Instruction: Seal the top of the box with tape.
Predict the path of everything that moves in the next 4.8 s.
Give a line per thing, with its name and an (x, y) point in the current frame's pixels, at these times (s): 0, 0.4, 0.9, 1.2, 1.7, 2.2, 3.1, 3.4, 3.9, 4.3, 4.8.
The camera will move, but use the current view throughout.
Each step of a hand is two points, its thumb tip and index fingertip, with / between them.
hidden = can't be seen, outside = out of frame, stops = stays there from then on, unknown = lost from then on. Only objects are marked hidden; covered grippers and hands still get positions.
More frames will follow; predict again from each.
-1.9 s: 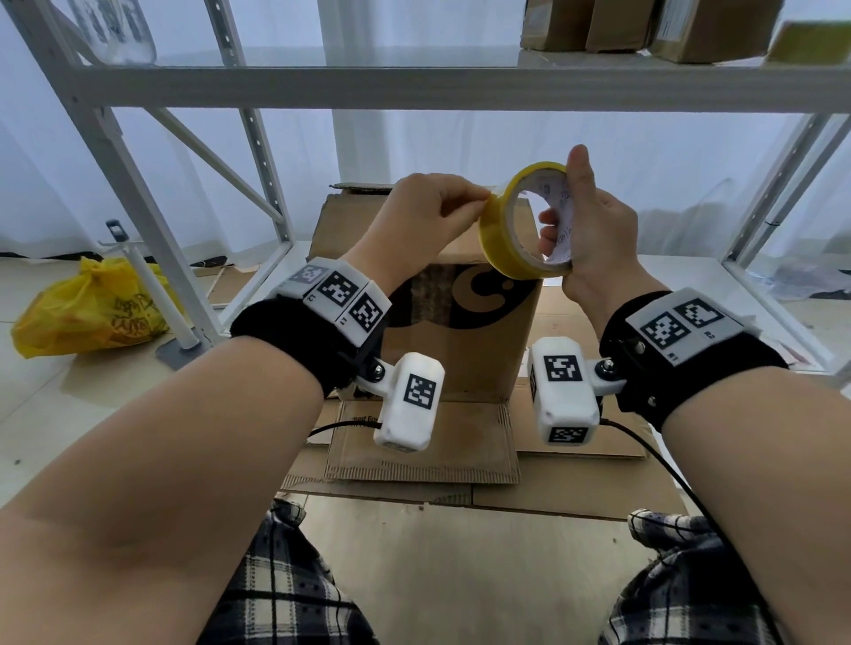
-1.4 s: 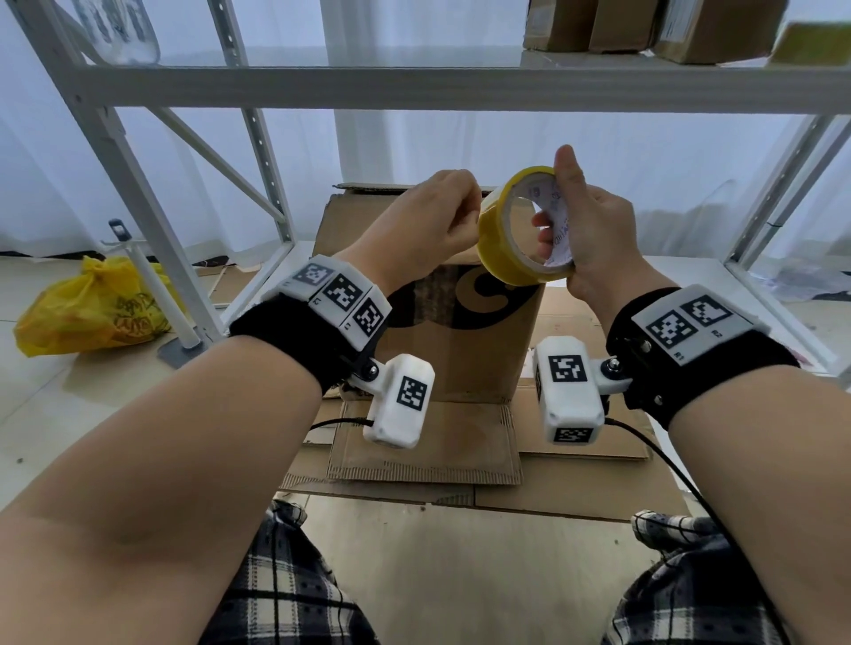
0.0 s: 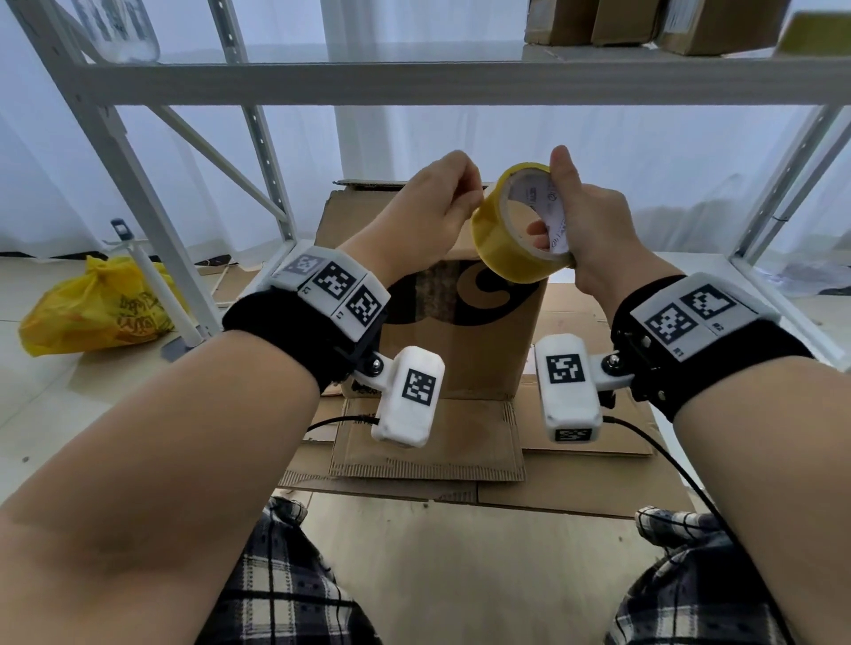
yellow packing tape roll: (520, 223) (527, 232) (473, 125) (405, 115) (396, 168) (410, 186) (455, 193) (415, 205) (393, 214) (402, 196) (402, 200)
large printed cardboard box: (448, 309) (448, 309) (448, 309) (448, 309) (448, 309) (433, 310) (454, 304) (446, 304) (436, 294) stops
left hand: (474, 190)/(473, 193) (486, 197)/(476, 191) (461, 96)/(453, 105) (368, 96)/(369, 106) (353, 134)/(339, 122) (374, 223)/(366, 199) (391, 237)/(384, 216) (386, 241)/(381, 220) (327, 162)/(347, 219) (335, 205)/(342, 208) (323, 200)/(333, 204)
right hand: (561, 144)/(538, 195) (550, 160)/(536, 208) (446, 155)/(466, 137) (394, 131)/(386, 75) (361, 120)/(361, 126) (397, 153)/(396, 159) (407, 145)/(403, 162) (363, 161)/(365, 179) (350, 178)/(361, 189) (343, 162)/(357, 162) (355, 158)/(359, 170)

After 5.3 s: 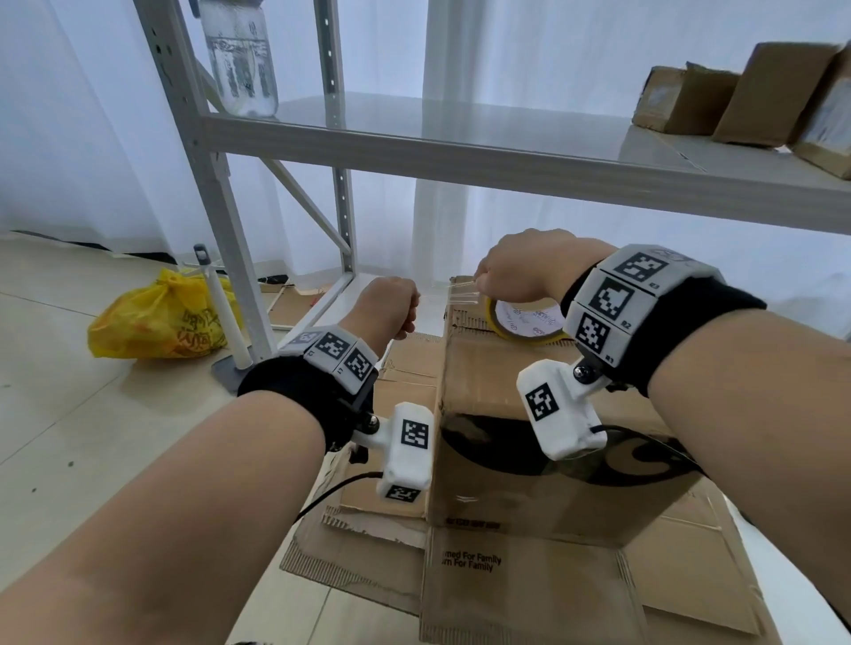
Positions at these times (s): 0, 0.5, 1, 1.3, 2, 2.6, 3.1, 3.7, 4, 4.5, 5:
yellow packing tape roll: (524, 315) (526, 315) (522, 315) (512, 319) (507, 323) (514, 318) (518, 304) (522, 307) (589, 315) (579, 321) (590, 321)
left hand: (409, 295)/(418, 303) (393, 311)/(400, 320) (417, 300)/(403, 319) (419, 317)/(406, 334) (444, 325)/(411, 345) (450, 312)/(448, 332) (487, 343)/(489, 302) (486, 338)/(480, 299) (482, 337)/(474, 301) (534, 363)/(494, 306) (472, 322)/(464, 337)
right hand: (482, 274)/(482, 278) (471, 279)/(479, 288) (469, 289)/(483, 300) (465, 292)/(489, 301) (461, 298)/(484, 301) (454, 276)/(461, 276) (470, 260)/(484, 254) (487, 262)/(515, 277) (538, 285)/(565, 290) (534, 295)/(558, 295) (535, 280)/(567, 291)

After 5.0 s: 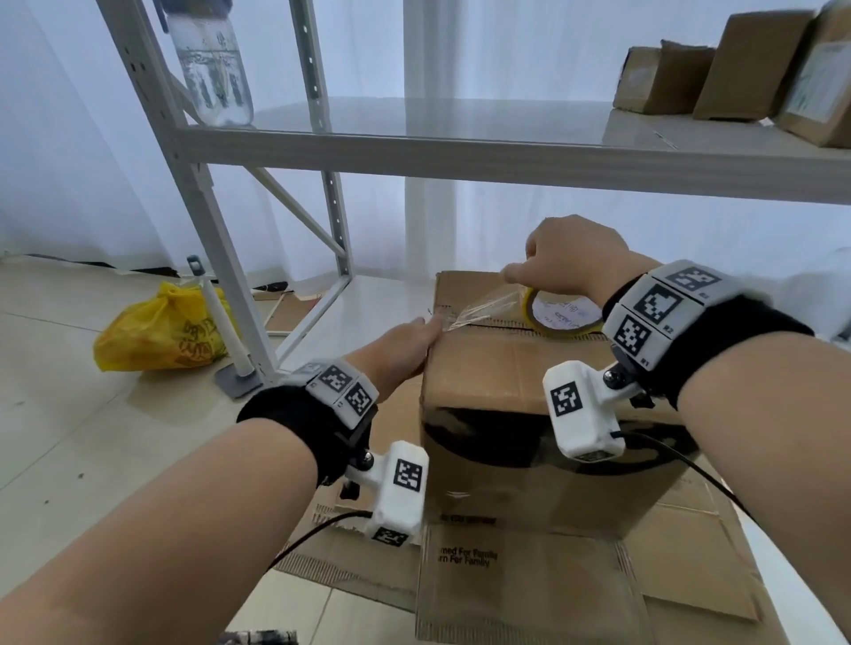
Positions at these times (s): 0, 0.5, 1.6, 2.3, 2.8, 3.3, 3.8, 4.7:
yellow packing tape roll: (562, 306) (561, 308) (598, 314) (584, 318) (608, 292) (531, 291) (530, 304) (551, 318)
large printed cardboard box: (532, 410) (532, 410) (532, 410) (532, 410) (544, 407) (480, 403) (467, 406) (480, 408)
left hand: (445, 313)/(442, 330) (506, 345)/(455, 292) (501, 343)/(460, 295) (503, 347)/(464, 302) (492, 327)/(468, 302) (433, 320)/(411, 292) (446, 331)/(421, 291) (503, 345)/(467, 303)
right hand: (504, 269)/(539, 277) (518, 263)/(535, 270) (524, 281)/(564, 283) (521, 278)/(563, 277) (625, 245)/(626, 276) (539, 240)/(559, 256) (481, 263)/(516, 267) (520, 283)/(545, 282)

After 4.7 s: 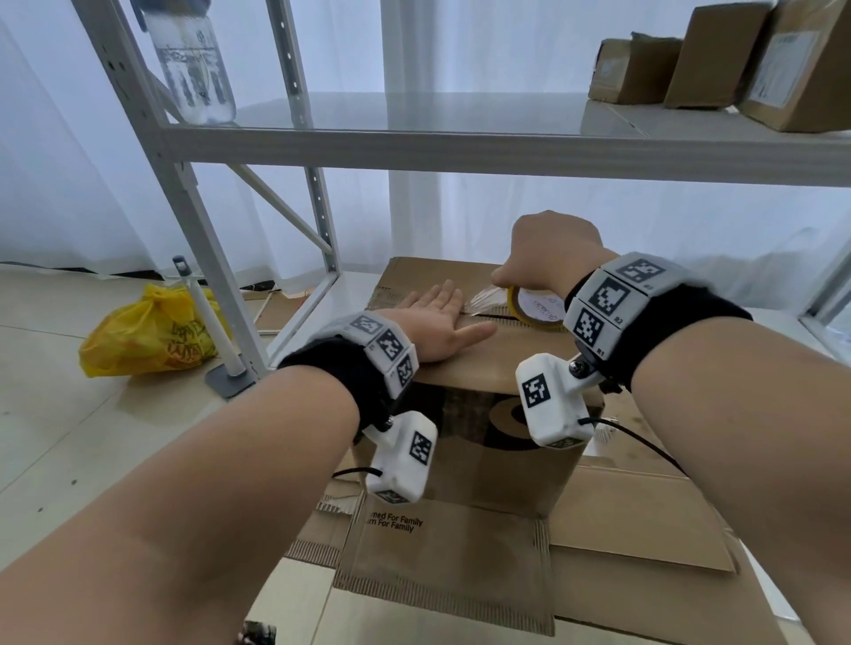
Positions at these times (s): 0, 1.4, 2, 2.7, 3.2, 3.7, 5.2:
yellow packing tape roll: (536, 301) (573, 300) (599, 293) (596, 297) (598, 297) (628, 330) (622, 316)
left hand: (491, 328)/(455, 291) (486, 324)/(437, 279) (509, 331)/(467, 286) (548, 337)/(500, 288) (513, 326)/(475, 282) (508, 329)/(471, 286) (583, 336)/(528, 289)
right hand: (505, 269)/(529, 266) (543, 265)/(554, 268) (537, 267)/(588, 262) (536, 280)/(581, 266) (534, 260)/(587, 260) (553, 303)/(620, 300) (549, 289)/(604, 282)

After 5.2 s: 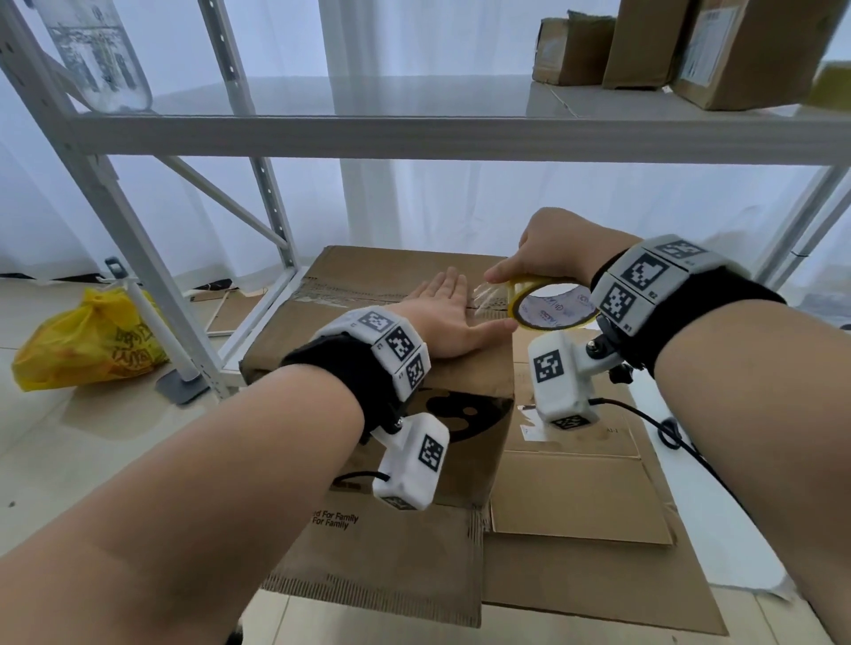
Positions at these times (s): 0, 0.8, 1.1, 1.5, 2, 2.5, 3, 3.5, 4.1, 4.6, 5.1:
yellow packing tape roll: (552, 302) (554, 305) (557, 306) (560, 308) (468, 314) (489, 356) (492, 360) (480, 366) (459, 416) stops
large printed cardboard box: (399, 379) (403, 378) (404, 379) (395, 375) (370, 367) (368, 365) (369, 355) (367, 361) (363, 364) (378, 340) (445, 339)
left hand: (512, 324)/(463, 278) (431, 314)/(379, 271) (481, 323)/(438, 276) (519, 345)/(442, 279) (428, 334)/(395, 276) (431, 327)/(394, 279) (474, 349)/(433, 289) (416, 312)/(388, 278) (417, 342)/(415, 284) (336, 299)/(270, 277) (423, 303)/(409, 278)
right hand: (481, 277)/(534, 268) (488, 278)/(544, 272) (490, 274)/(549, 270) (488, 273)/(546, 272) (428, 263)/(478, 266) (448, 302)/(497, 314) (447, 307)/(498, 319) (447, 304)/(494, 328) (454, 278)/(488, 247) (428, 280)/(485, 258) (482, 304)/(526, 310)

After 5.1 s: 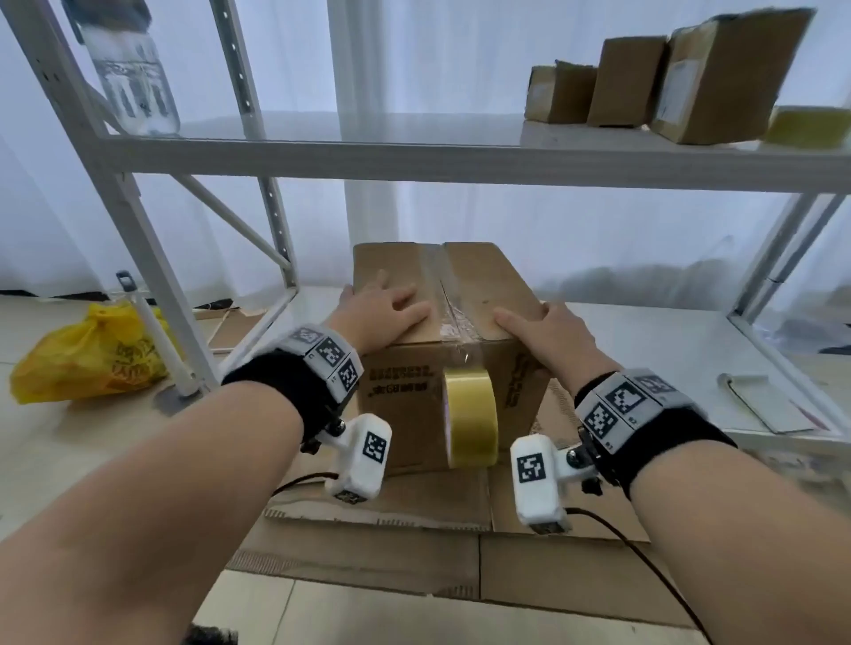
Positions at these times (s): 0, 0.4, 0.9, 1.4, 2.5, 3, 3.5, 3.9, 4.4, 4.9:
yellow packing tape roll: (469, 416) (469, 416) (462, 427) (462, 448) (441, 427) stops
black-handled scissors: (669, 433) (669, 433) (669, 433) (669, 433) (669, 433) (669, 433) (680, 434) (665, 440) (671, 415) (575, 331)
left hand: (429, 307)/(415, 287) (456, 339)/(459, 313) (457, 348)/(454, 311) (460, 350)/(460, 306) (489, 345)/(493, 307) (604, 433)/(594, 430) (581, 429)/(570, 429) (588, 432)/(580, 432) (601, 420)/(593, 419) (465, 341)/(472, 293)
right hand: (484, 307)/(523, 317) (491, 307)/(545, 317) (453, 370)/(464, 388) (450, 389)/(466, 419) (527, 366)/(532, 389) (684, 445)/(688, 456) (672, 452)/(684, 453) (669, 458)/(674, 457) (657, 423)/(664, 429) (549, 353)/(561, 335)

